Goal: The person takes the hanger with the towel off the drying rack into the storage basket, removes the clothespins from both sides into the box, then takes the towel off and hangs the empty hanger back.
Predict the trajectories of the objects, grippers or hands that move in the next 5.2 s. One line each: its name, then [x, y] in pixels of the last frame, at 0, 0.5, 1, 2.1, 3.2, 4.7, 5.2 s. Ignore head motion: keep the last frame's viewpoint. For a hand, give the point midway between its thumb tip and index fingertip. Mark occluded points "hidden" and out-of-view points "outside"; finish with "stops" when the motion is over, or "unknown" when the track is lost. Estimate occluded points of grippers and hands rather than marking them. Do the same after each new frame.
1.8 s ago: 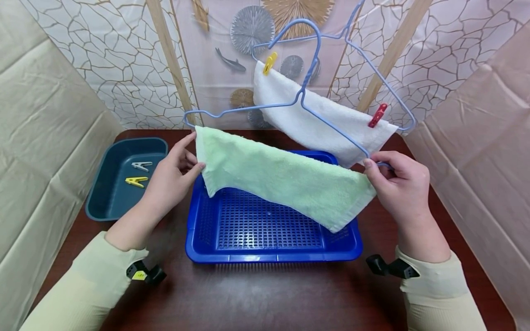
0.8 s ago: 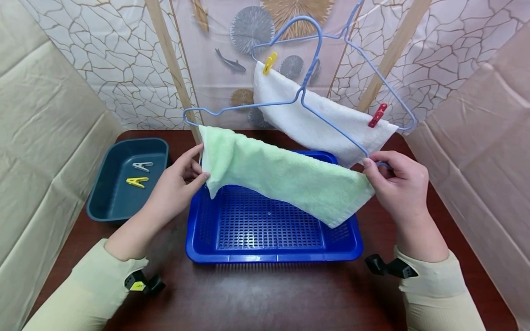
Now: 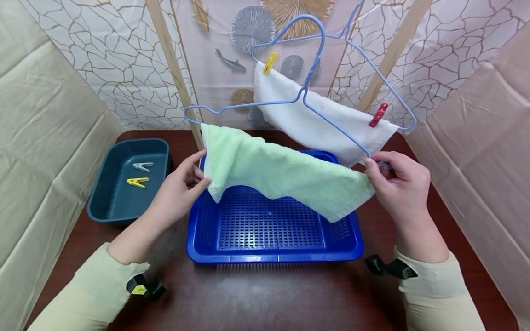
left hand: [215, 165] [215, 168] [216, 168] [211, 153] [201, 137] [205, 144] [204, 144]

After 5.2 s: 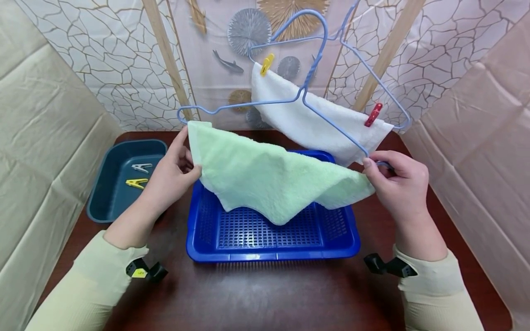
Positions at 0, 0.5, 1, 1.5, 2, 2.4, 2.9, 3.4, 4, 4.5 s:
left hand: [202, 145] [202, 146] [201, 149] [201, 151] [205, 153] [205, 153] [205, 155] [205, 158] [208, 153] [201, 139]

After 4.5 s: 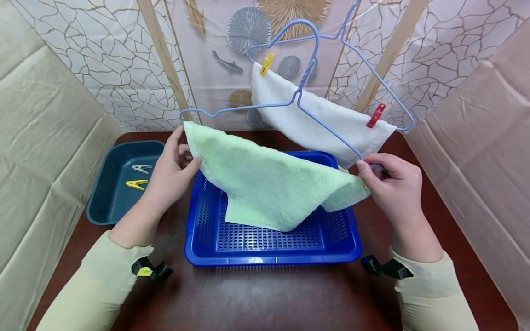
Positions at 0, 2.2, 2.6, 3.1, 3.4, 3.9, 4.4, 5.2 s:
light green towel: [272, 182] [274, 187] [275, 186] [278, 186] [280, 187] stops
left hand: [199, 140] [205, 156] [207, 162] [210, 166] [212, 170] [213, 173] [213, 175] [207, 167]

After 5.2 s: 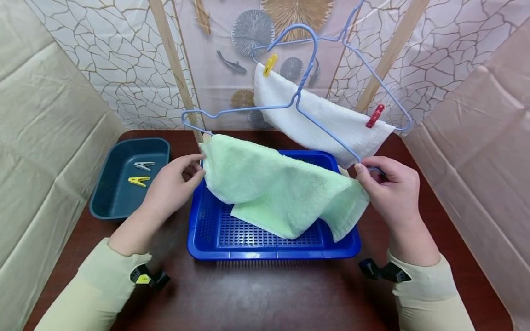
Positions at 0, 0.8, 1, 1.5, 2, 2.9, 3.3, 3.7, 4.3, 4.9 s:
left hand: [210, 164] [214, 147] [217, 147] [227, 149] [227, 151] [226, 161] [225, 163] [229, 158] [234, 155] [235, 156]
right hand: [363, 166] [363, 166] [363, 167] [363, 166] [363, 165] [358, 161] [356, 162] stops

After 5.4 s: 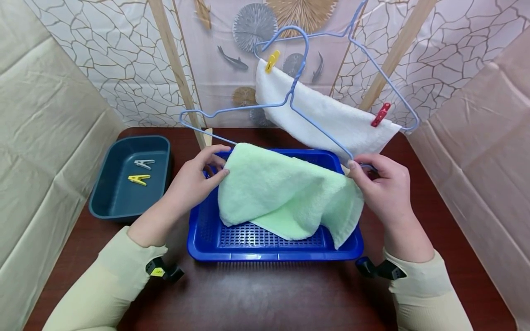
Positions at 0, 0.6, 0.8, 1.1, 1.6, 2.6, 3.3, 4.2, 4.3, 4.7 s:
blue wire hanger: [289, 101] [291, 101] [292, 100] [294, 99] [298, 98] [301, 96] [301, 96] [295, 100] stops
left hand: [235, 160] [233, 163] [232, 163] [231, 165] [233, 168] [231, 173] [233, 171] [246, 162] stops

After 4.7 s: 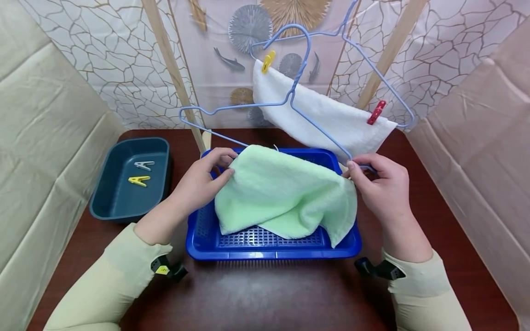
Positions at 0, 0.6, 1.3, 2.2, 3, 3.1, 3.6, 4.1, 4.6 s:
light green towel: [286, 193] [286, 193] [283, 189] [273, 211] stops
blue wire hanger: [290, 100] [292, 99] [297, 97] [304, 92] [287, 66] [282, 62] [259, 36] [236, 17] [221, 31]
left hand: [242, 164] [239, 170] [240, 175] [228, 172] [194, 136] [190, 129] [181, 106] [184, 92] [188, 90]
right hand: [353, 164] [354, 163] [356, 162] [361, 159] [353, 137] [348, 134] [329, 113] [306, 95] [293, 98]

